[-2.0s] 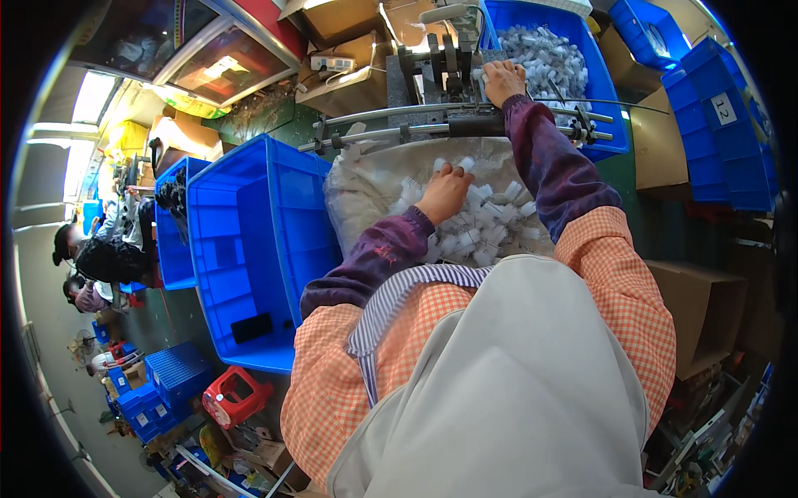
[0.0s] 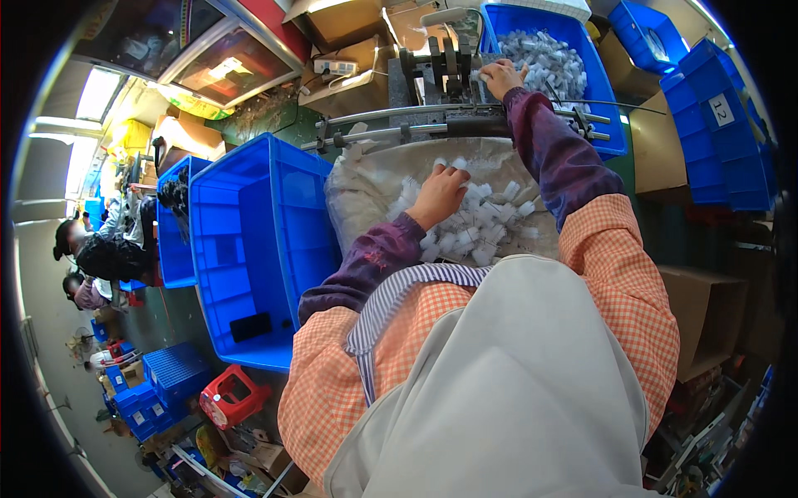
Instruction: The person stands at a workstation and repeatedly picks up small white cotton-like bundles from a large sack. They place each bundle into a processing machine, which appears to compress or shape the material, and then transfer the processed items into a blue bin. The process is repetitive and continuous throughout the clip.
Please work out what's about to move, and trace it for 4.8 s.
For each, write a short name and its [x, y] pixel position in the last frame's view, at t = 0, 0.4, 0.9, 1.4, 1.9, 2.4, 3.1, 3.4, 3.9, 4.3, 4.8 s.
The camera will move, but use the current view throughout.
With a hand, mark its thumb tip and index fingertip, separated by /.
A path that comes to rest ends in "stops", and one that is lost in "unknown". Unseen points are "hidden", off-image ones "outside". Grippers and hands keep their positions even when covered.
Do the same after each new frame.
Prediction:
small white bristle bundle: [478, 76] [482, 98] [477, 114] [479, 77] [478, 77] [478, 78] [479, 76] [483, 76] [450, 76] [484, 75] hidden
left hand: [465, 188]/[467, 178] [463, 111]/[458, 115] [470, 126]/[461, 117] [469, 144]/[459, 133] [471, 146]/[461, 136] [471, 150]/[462, 139] [473, 152]/[464, 140] [461, 165]/[453, 151] [463, 173]/[470, 160] [464, 168]/[471, 160] [460, 158]/[464, 149]
right hand: [482, 75]/[482, 72] [491, 103]/[490, 92] [483, 115]/[473, 110] [486, 81]/[483, 76] [485, 80]/[486, 77] [483, 79]/[484, 76] [486, 77]/[480, 74] [494, 81]/[501, 77] [463, 84]/[468, 80] [499, 82]/[499, 76] [505, 72]/[500, 70]

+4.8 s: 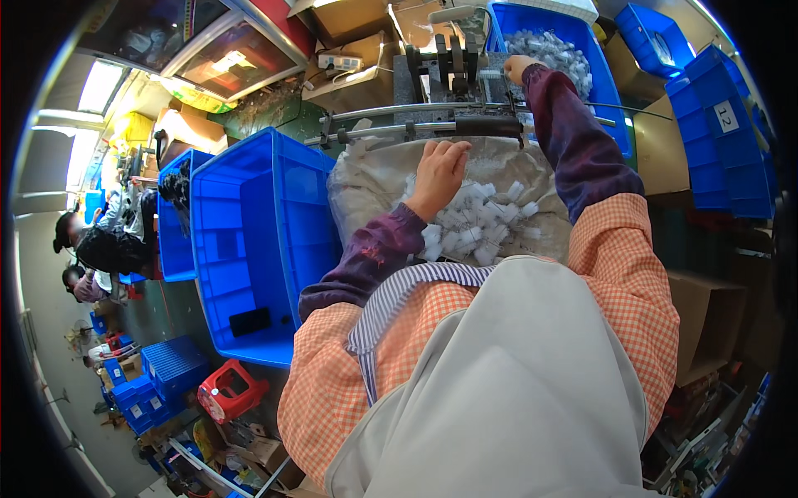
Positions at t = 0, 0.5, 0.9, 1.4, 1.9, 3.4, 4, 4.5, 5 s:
small white bristle bundle: hidden hidden [496, 143] [492, 75] [486, 76] hidden hidden hidden hidden
small white bristle bundle: hidden hidden hidden hidden hidden [487, 143] [493, 76] stops
left hand: [464, 157]/[469, 147] [463, 155]/[464, 145] [486, 146]/[484, 136] [525, 205]/[520, 184] [480, 166]/[479, 159] [480, 142]/[476, 136] [515, 209]/[522, 186] [489, 193]/[497, 189] [480, 174]/[486, 167]
right hand: [511, 71]/[506, 69] [528, 71]/[527, 69] [534, 101]/[530, 90] [496, 77]/[492, 72] [490, 77]/[489, 74] [549, 73]/[549, 69] [498, 81]/[494, 76] [491, 76]/[488, 72] [496, 83]/[503, 78]

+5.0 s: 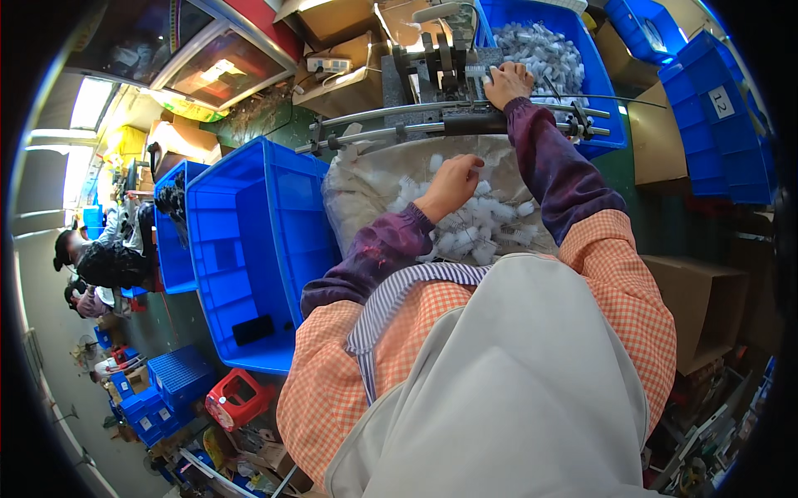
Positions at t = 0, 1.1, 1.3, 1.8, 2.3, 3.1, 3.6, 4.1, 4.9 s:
small white bristle bundle: hidden [488, 136] [490, 125] [475, 72] [478, 71] [476, 71] hidden hidden hidden
small white bristle bundle: hidden hidden hidden hidden hidden hidden [489, 141] [480, 71] [476, 72]
left hand: [474, 173]/[480, 165] [477, 138]/[478, 131] [482, 133]/[478, 122] [460, 191]/[464, 183] [458, 181]/[469, 168] [463, 164]/[468, 160] [483, 143]/[489, 134] [463, 204]/[464, 189] [463, 199]/[457, 178]
right hand: [487, 79]/[493, 74] [544, 81]/[545, 73] [495, 118]/[485, 112] [480, 73]/[477, 69] [488, 77]/[493, 71] [489, 78]/[491, 72] [540, 97]/[533, 87] [485, 72]/[484, 67] [483, 81]/[491, 75]

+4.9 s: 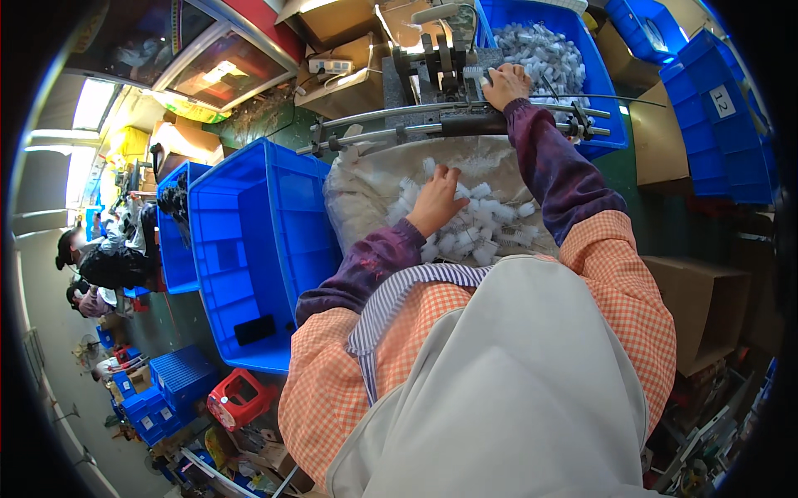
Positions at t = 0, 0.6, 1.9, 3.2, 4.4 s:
left hand: [463, 200]/[456, 179] [448, 186]/[449, 173] [488, 211]/[489, 199] [486, 191]/[484, 184] [466, 151]/[464, 142]
right hand: [482, 81]/[490, 75] [480, 80]/[483, 74] [479, 73]/[478, 69] [480, 72]/[480, 66] [504, 72]/[501, 68]

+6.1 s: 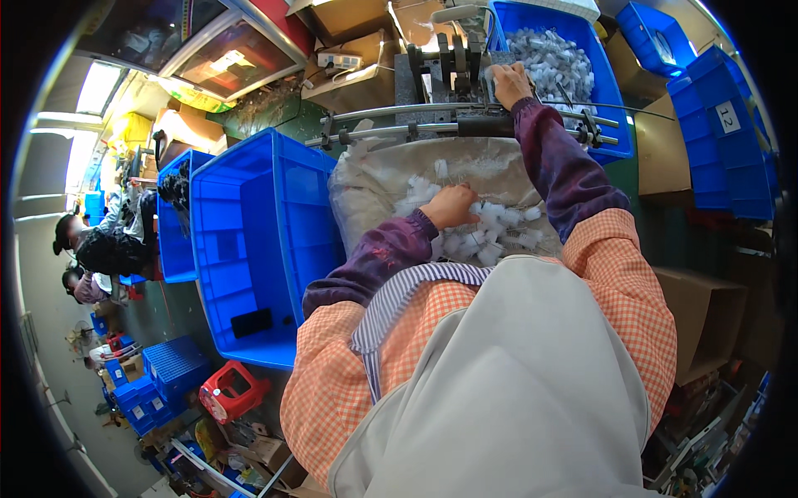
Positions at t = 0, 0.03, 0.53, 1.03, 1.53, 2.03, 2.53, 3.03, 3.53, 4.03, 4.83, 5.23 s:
small white bristle bundle: [489, 73] [490, 74] [487, 75] [489, 74] [455, 74] [494, 75] hidden hidden hidden hidden hidden hidden
small white bristle bundle: hidden hidden hidden hidden hidden hidden [487, 169] [500, 84] [486, 75] [489, 74] [489, 74] hidden
small white bristle bundle: hidden hidden hidden hidden hidden hidden hidden hidden hidden hidden [487, 148] [513, 139]
left hand: [474, 220]/[474, 200] [473, 219]/[474, 200] [467, 200]/[467, 196] [463, 190]/[462, 184] [478, 195]/[488, 179] [486, 180]/[477, 173] [491, 171]/[491, 164] [500, 198]/[499, 180] [477, 207]/[477, 202] [488, 189]/[496, 174] [490, 153]/[488, 142] [506, 143]/[501, 133]
right hand: [493, 76]/[492, 74] [494, 76]/[493, 74] [494, 76]/[490, 73] [500, 82]/[506, 76] [469, 81]/[474, 77] [510, 79]/[508, 74] [572, 92]/[572, 80] [504, 87]/[501, 84] [491, 75]/[492, 72] [499, 81]/[505, 76] [506, 80]/[506, 74] [556, 94]/[551, 86]

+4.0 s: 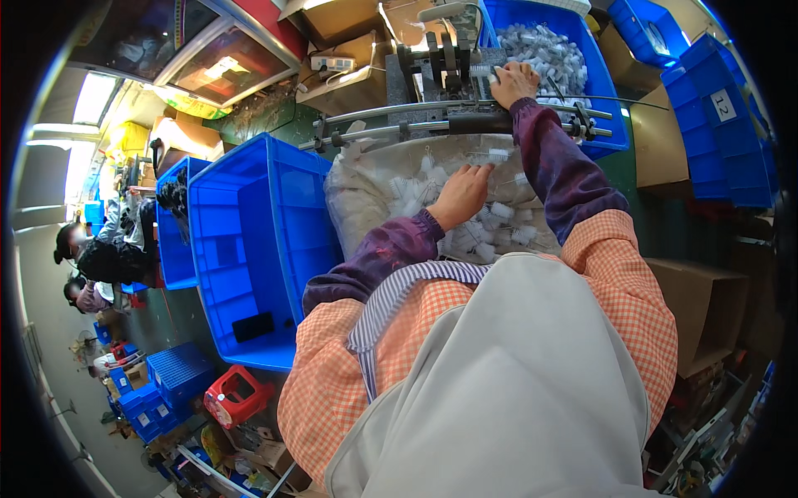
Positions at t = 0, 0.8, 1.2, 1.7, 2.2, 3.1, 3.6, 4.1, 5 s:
small white bristle bundle: hidden [480, 144] [506, 135] [484, 69] [477, 71] [454, 72] hidden hidden hidden
small white bristle bundle: [497, 154] [497, 154] [497, 154] hidden hidden hidden [505, 143] [502, 80] [482, 70]
left hand: [483, 186]/[490, 170] [483, 150]/[480, 139] [499, 139]/[494, 130] [493, 166]/[496, 155] [494, 175]/[500, 166] [493, 167]/[497, 153] [501, 146]/[500, 134] [516, 167]/[510, 145] [515, 189]/[521, 178]
right hand: [491, 78]/[498, 72] [499, 76]/[498, 70] [549, 89]/[544, 80] [486, 70]/[486, 66] [480, 70]/[479, 66] [469, 80]/[473, 74] [554, 66]/[555, 62] [501, 83]/[498, 80] [491, 77]/[498, 71]

